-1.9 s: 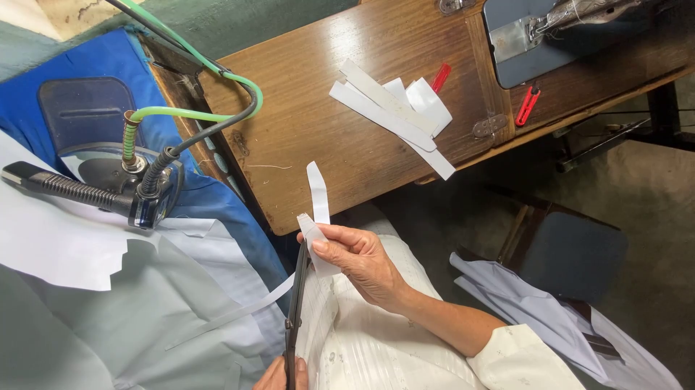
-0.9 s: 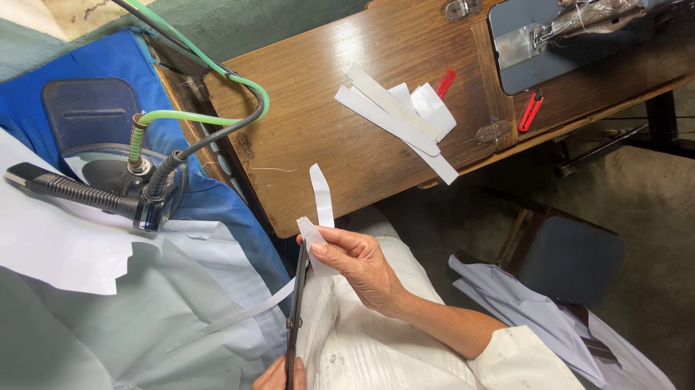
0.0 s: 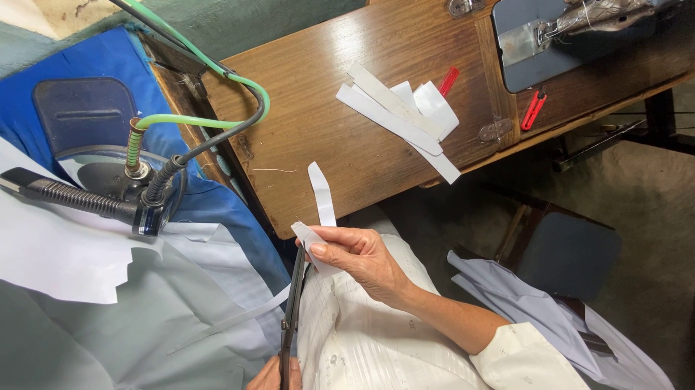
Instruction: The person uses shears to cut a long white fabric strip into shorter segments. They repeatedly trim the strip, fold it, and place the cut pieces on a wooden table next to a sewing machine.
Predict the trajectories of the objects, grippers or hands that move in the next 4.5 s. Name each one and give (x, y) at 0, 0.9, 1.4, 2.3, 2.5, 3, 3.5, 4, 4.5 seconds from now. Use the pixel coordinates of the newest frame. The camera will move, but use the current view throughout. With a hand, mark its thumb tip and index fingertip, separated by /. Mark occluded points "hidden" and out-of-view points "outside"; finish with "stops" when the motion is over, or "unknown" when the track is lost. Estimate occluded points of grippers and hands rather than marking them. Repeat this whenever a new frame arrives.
long white fabric strip: (325, 230) (325, 223) (328, 222) (330, 217) (330, 216) (332, 214) (336, 215) stops
left hand: (291, 359)/(295, 374) (290, 360)/(293, 368) (286, 358)/(291, 375) (283, 353)/(286, 363) (283, 354)/(287, 366) (276, 355)/(279, 373) (278, 357)/(280, 372) (281, 354)/(282, 369) (271, 352)/(277, 373)
right hand: (313, 248)/(299, 236) (316, 243)/(300, 225) (319, 243)/(302, 226) (319, 242)/(303, 222) (319, 239)/(304, 220) stops

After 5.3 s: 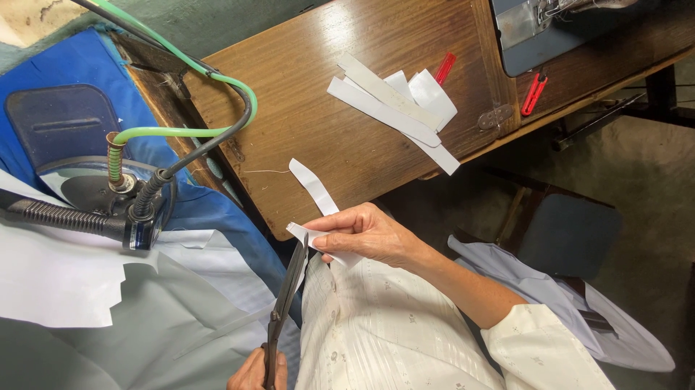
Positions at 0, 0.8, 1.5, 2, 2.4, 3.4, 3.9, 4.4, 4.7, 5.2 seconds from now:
large black tailor's shears: (277, 316) (277, 315) (276, 314) (277, 310) (212, 348) (246, 339) (274, 299) (290, 322) (289, 327) (288, 330)
long white fabric strip: (331, 214) (334, 213) (333, 211) (331, 209) (314, 220) (306, 225) (322, 213) (313, 213) (321, 217) (321, 219)
left hand: (276, 354)/(278, 367) (268, 351)/(272, 375) (275, 349)/(273, 366) (274, 345)/(271, 373) (257, 348)/(267, 363) (275, 358)/(275, 363) (289, 332)/(287, 336) (297, 362)/(293, 378) (296, 366)/(291, 381) (293, 369)/(291, 386)
right hand: (316, 245)/(297, 232) (317, 243)/(299, 233) (316, 242)/(299, 232) (315, 236)/(301, 224) (318, 234)/(300, 215) (311, 249)/(296, 229) (324, 234)/(316, 215) (325, 239)/(308, 220) (326, 248)/(311, 229) (328, 248)/(312, 230)

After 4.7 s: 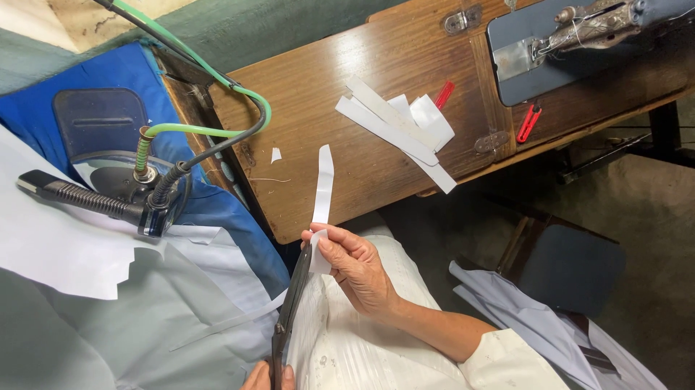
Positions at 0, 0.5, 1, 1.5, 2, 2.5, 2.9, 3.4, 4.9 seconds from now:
large black tailor's shears: (282, 328) (281, 330) (282, 328) (282, 325) (283, 326) (225, 337) (219, 331) (232, 245) (280, 333)
long white fabric strip: (320, 217) (320, 219) (319, 219) (318, 219) (319, 219) (320, 214) (311, 221) (313, 210) (336, 187)
left hand: (286, 368)/(280, 383) (283, 368)/(278, 386) (279, 365)/(277, 381) (274, 361)/(273, 386) (281, 357)/(283, 376) (254, 361)/(260, 384) (252, 359)/(268, 362) (289, 282)/(299, 275) (283, 371)/outside
right hand: (322, 245)/(311, 228) (324, 246)/(311, 229) (324, 246)/(311, 230) (323, 246)/(310, 229) (321, 245)/(308, 230) (310, 249)/(300, 214) (298, 265)/(292, 223) (321, 257)/(318, 224) (338, 242)/(325, 221)

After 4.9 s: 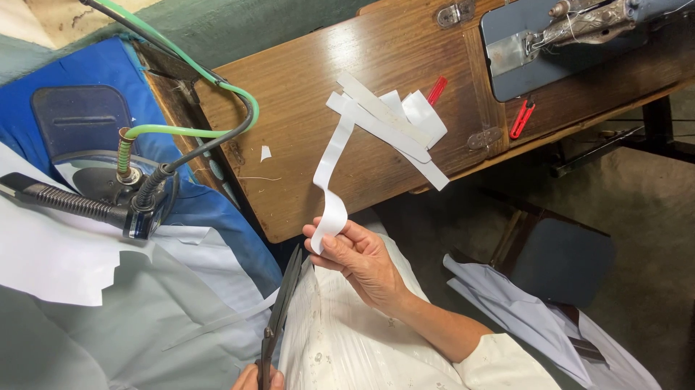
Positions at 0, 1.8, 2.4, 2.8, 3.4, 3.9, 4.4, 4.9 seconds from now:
large black tailor's shears: (271, 330) (278, 328) (278, 325) (278, 324) (281, 322) (231, 277) (249, 235) (274, 294)
long white fabric strip: (325, 186) (326, 191) (324, 188) (326, 189) (323, 189) (317, 194) (306, 193) (336, 166)
left hand: (274, 369)/(274, 389) (269, 366)/(267, 377) unknown
right hand: (327, 242)/(314, 220) (332, 245)/(320, 228) (329, 247)/(319, 229) (331, 247)/(320, 232) (328, 246)/(316, 231) (308, 259)/(293, 240) (315, 247)/(332, 202) (336, 227)/(337, 190)

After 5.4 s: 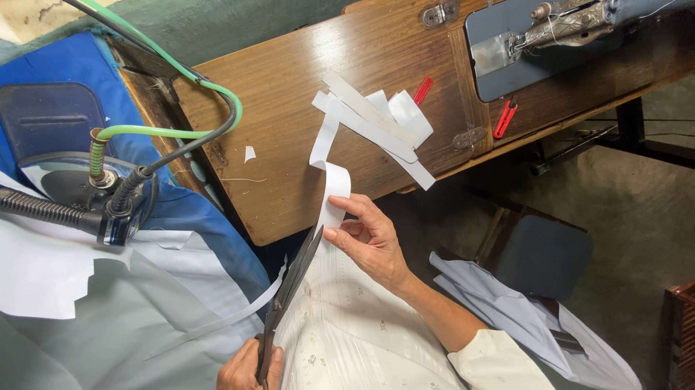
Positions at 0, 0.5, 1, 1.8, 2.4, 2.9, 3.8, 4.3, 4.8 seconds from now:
long white fabric strip: (331, 169) (337, 162) (333, 161) (329, 166) (317, 173) (330, 156) (331, 156) (327, 162) (334, 151)
left hand: (275, 348)/(271, 355) (273, 341)/(273, 340) (266, 336)/(269, 356) (273, 333)/(273, 345) (265, 332)/(268, 349) (274, 331)/(274, 335) (266, 329)/(271, 343) stops
right hand: (328, 234)/(329, 201) (329, 234)/(340, 191) (324, 231)/(336, 188) (319, 234)/(331, 191) (318, 230)/(324, 189) (316, 226)/(326, 183) (317, 228)/(328, 184) (312, 231)/(322, 191) (318, 218)/(327, 173)

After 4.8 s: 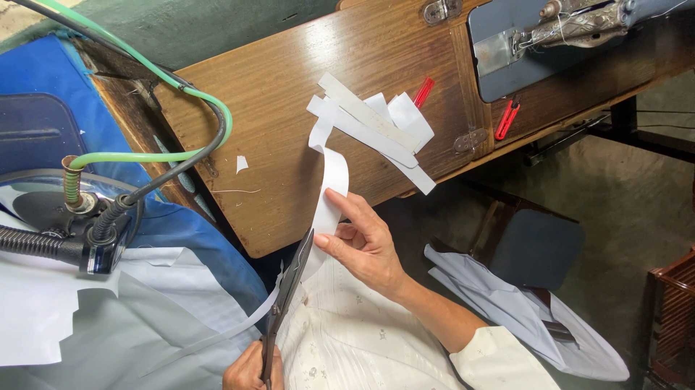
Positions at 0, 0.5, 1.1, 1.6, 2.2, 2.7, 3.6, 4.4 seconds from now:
large black tailor's shears: (276, 310) (277, 308) (246, 310) (192, 320) (171, 363) (177, 350) outside outside
long white fabric strip: (335, 169) (335, 173) (333, 181) (324, 194) (308, 219) (307, 240) (251, 338) (293, 377)
left hand: (266, 347)/(273, 360) (268, 344)/(275, 354) (261, 349)/(268, 355) (229, 345)/(240, 357) (211, 369)/outside (231, 359)/(215, 374) (219, 388)/(220, 353) (251, 350)/(284, 343)
right hand: (319, 240)/(327, 193) (317, 243)/(329, 199) (331, 219)/(324, 192) (315, 243)/(303, 225) (302, 271)/(290, 228) (287, 281)/(319, 299) (267, 374)/(291, 377) (258, 368)/(250, 359)

